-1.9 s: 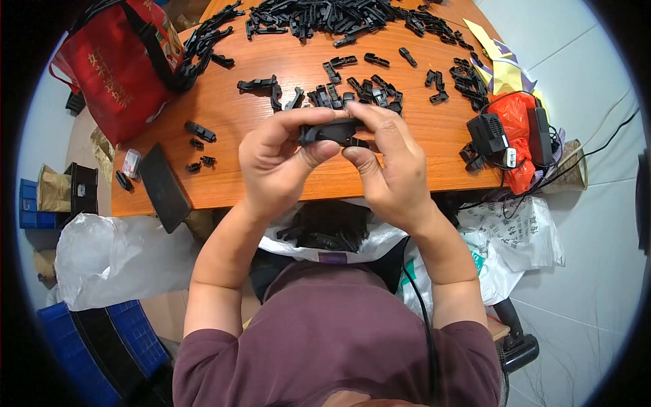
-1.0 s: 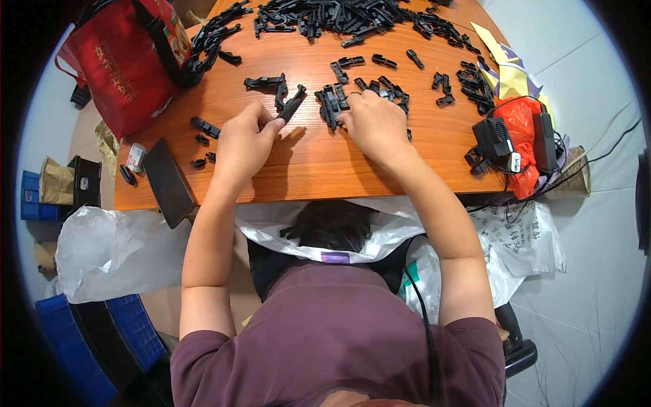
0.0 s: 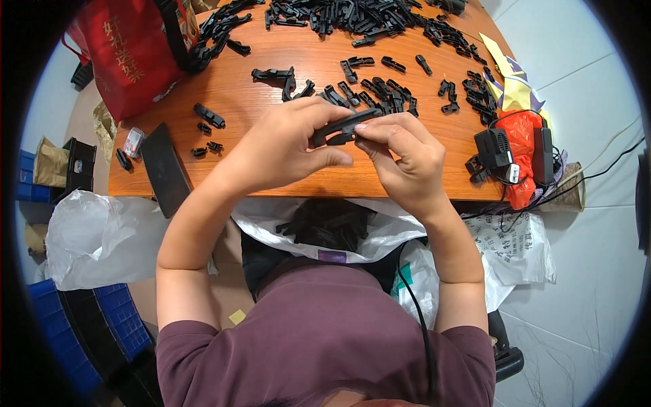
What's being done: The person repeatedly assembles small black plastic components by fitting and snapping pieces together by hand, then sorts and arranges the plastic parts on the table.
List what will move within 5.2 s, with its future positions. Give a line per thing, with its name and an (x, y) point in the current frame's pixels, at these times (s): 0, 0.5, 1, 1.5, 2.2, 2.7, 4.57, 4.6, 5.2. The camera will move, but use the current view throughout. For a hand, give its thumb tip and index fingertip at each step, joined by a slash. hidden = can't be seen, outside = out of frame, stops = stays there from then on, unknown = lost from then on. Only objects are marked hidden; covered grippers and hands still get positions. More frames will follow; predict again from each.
long black plastic lever: (344, 123) (347, 139) (347, 160) hidden hidden hidden hidden hidden hidden
small black plastic clip: (344, 136) (359, 147) (357, 168) hidden hidden hidden hidden hidden hidden
long black plastic lever: (303, 93) (303, 93) (303, 93) (311, 98) (321, 105) (338, 116) hidden hidden hidden
small black plastic clip: hidden hidden hidden hidden (367, 90) (336, 131) hidden hidden hidden
long black plastic lever: (335, 105) (335, 105) (335, 105) hidden hidden hidden (295, 107) (296, 107) (351, 108)
small black plastic clip: hidden hidden hidden hidden hidden hidden (384, 83) (383, 81) (345, 122)
left hand: (343, 152)/(347, 121) (343, 153)/(351, 123) (339, 180)/(357, 124) (328, 131)/(339, 110) (315, 91)/(326, 99) (338, 113)/(347, 113) (291, 113)/(294, 105) (296, 110)/(300, 104) (344, 117)/(346, 105)
right hand: (363, 144)/(361, 126) (361, 153)/(359, 122) (360, 181)/(364, 156) (358, 207)/(366, 189) (365, 100)/(364, 91) (351, 136)/(353, 122) (380, 88)/(371, 75) (383, 84)/(374, 69) (357, 133)/(363, 122)

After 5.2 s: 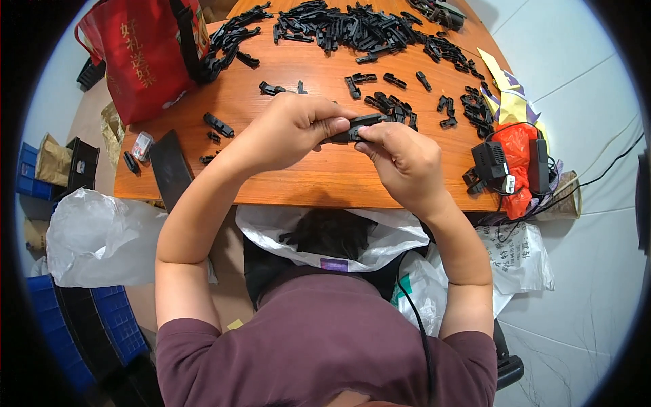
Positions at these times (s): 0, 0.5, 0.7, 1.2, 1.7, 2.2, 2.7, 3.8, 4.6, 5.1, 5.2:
long black plastic lever: (356, 122) (353, 149) (350, 209) hidden hidden hidden hidden hidden hidden hidden hidden
small black plastic clip: (351, 135) (360, 156) (350, 213) hidden hidden hidden hidden hidden hidden hidden hidden
long black plastic lever: (345, 118) (345, 118) (345, 118) (333, 110) (337, 118) (353, 123) hidden hidden hidden hidden hidden
small black plastic clip: hidden hidden hidden hidden (347, 135) (364, 141) hidden hidden hidden hidden hidden
long black plastic lever: (275, 90) (275, 90) (275, 90) (275, 90) (275, 90) (275, 90) (275, 90) (330, 113) (348, 158) hidden hidden
small black plastic clip: (352, 88) (352, 88) (352, 88) (352, 88) (352, 88) (352, 88) (352, 88) (336, 122) (348, 168) hidden hidden
long black plastic lever: (301, 89) (301, 89) (301, 89) (301, 89) (301, 89) (301, 89) (301, 89) (301, 89) (301, 89) (303, 107) (304, 109)
left hand: (349, 131)/(351, 120) (340, 163)/(353, 136) (336, 169)/(354, 131) (331, 123)/(329, 108) (344, 102)/(348, 117) (345, 148)/(358, 112) (296, 131)/(305, 110) (341, 98)/(341, 108) (315, 168)/(331, 109) (292, 100)/(306, 95) (293, 105)/(301, 103)
right hand: (361, 146)/(367, 135) (361, 163)/(369, 140) (353, 222)/(368, 208) (372, 100)/(375, 90) (359, 142)/(356, 126) (360, 143)/(375, 117) (349, 229)/(349, 210) (347, 126)/(344, 118) (359, 178)/(368, 164) (356, 151)/(359, 137) (366, 97)/(371, 90)

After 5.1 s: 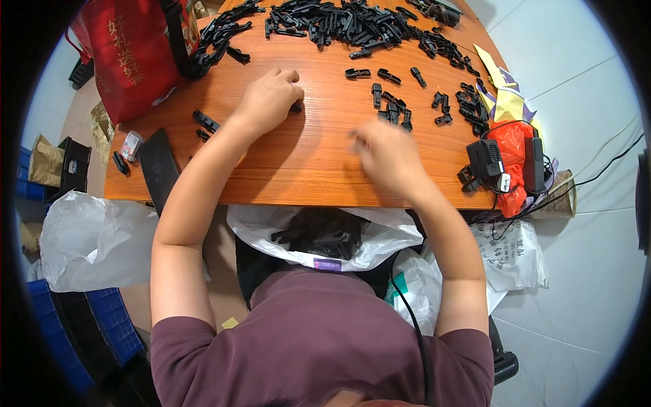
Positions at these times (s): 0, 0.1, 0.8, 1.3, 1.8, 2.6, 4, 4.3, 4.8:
long black plastic lever: (297, 104) (298, 106) (330, 115) (337, 120) (337, 215) hidden hidden hidden hidden
small black plastic clip: (358, 73) (358, 73) (330, 128) (346, 133) (339, 219) hidden hidden hidden hidden
long black plastic lever: (206, 122) (206, 122) (206, 122) (206, 122) (213, 110) (222, 97) (354, 130) (345, 157) hidden
small black plastic clip: (376, 96) (376, 96) (376, 96) (376, 96) (376, 96) (367, 90) (364, 136) (355, 162) hidden
left hand: (286, 96)/(301, 91) (286, 102)/(295, 100) (324, 117)/(335, 109) (331, 137)/(341, 109) (252, 135)/(263, 123) (216, 108)/(208, 98) (343, 147)/(352, 116) (340, 179)/(340, 146) (236, 12)/(227, 14)
right hand: (351, 148)/(354, 135) (362, 93)/(366, 86) (345, 132)/(341, 116) (353, 128)/(365, 99) (350, 218)/(356, 204) (365, 98)/(375, 96) (363, 141)/(368, 112) (359, 171)/(360, 148) (360, 209)/(361, 189)

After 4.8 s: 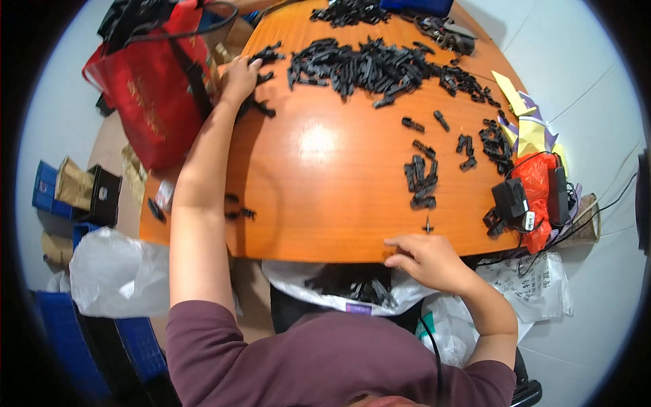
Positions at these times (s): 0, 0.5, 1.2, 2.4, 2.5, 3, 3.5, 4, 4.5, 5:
pile of long black plastic levers: (361, 67) (365, 74) (345, 144) (359, 159) (358, 161) (353, 169) (354, 163) (345, 160) stops
pile of small black plastic clips: (464, 82) (464, 82) (464, 82) (431, 152) (430, 151) (430, 151) (431, 164) (435, 169) stops
long black plastic lever: hidden hidden hidden hidden hidden hidden hidden hidden (379, 177) (391, 208)
small black plastic clip: hidden hidden hidden hidden hidden hidden hidden hidden (413, 173) (395, 223)
left hand: (259, 60)/(251, 60) (302, 44)/(290, 36) (335, 121)/(334, 98) (321, 158)/(318, 124) unknown
right hand: (389, 264)/(390, 243) (406, 62)/(414, 51) (351, 111)/(356, 96) (410, 102)/(421, 102) (418, 92)/(435, 103) (442, 95)/(456, 92) (412, 130)/(427, 119) (410, 191)/(423, 186) (409, 192)/(419, 186) (398, 231)/(408, 221)

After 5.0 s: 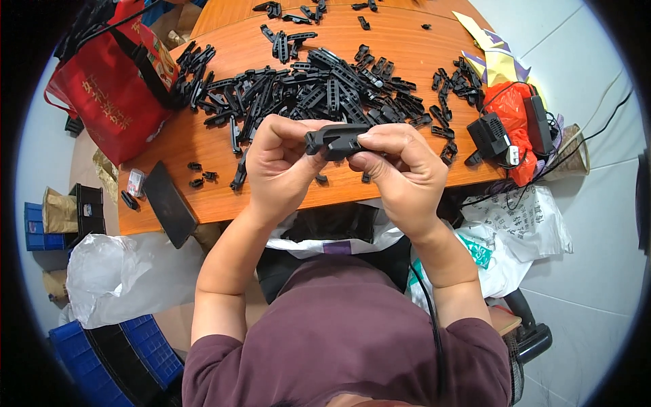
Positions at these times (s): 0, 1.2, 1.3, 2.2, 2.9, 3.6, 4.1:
long black plastic lever: hidden (317, 171) (307, 172) (311, 138) (331, 159) hidden hidden
small black plastic clip: hidden (375, 144) (377, 144) (363, 126) (333, 173) hidden hidden
long black plastic lever: hidden hidden hidden hidden hidden (291, 143) (277, 128)
small black plastic clip: hidden hidden hidden (365, 168) (365, 168) (365, 168) (356, 157)
left hand: (327, 153)/(310, 135) (314, 158)/(294, 158) (309, 160)/(289, 160) (305, 117)/(312, 136) (326, 183)/(330, 148) (291, 158)/(285, 147) (290, 136)/(279, 114)
right hand: (351, 160)/(358, 145) (371, 166)/(376, 162) (388, 144)/(394, 141) (378, 128)/(373, 123) (344, 180)/(344, 168) (372, 190)/(376, 183) (366, 160)/(357, 152)

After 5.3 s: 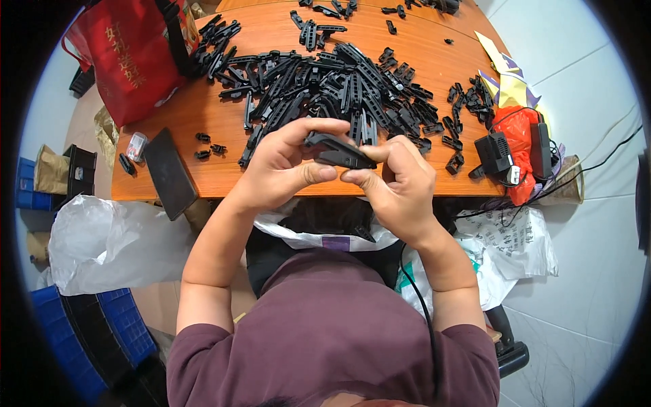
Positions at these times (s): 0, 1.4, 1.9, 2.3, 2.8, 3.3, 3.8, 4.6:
long black plastic lever: hidden (342, 113) (342, 128) (335, 139) hidden hidden hidden hidden
small black plastic clip: hidden (352, 128) (350, 138) (345, 153) hidden hidden hidden hidden
long black plastic lever: hidden hidden hidden hidden hidden hidden (336, 109) (349, 141)
small black plastic clip: hidden hidden hidden hidden (412, 163) (411, 158) (367, 134) (354, 154)
left hand: (332, 176)/(339, 124) (309, 107)/(336, 101) (352, 148)/(343, 114) (330, 155)/(334, 130) (288, 105)/(273, 100) (312, 113)/(294, 114) (327, 113)/(320, 104) (350, 164)/(354, 123)
right hand: (350, 173)/(365, 153) (355, 142)/(360, 133) (356, 145)/(370, 121) (347, 166)/(358, 143) (396, 192)/(400, 182) (420, 167)/(424, 161) (374, 143)/(376, 117) (364, 160)/(368, 140)

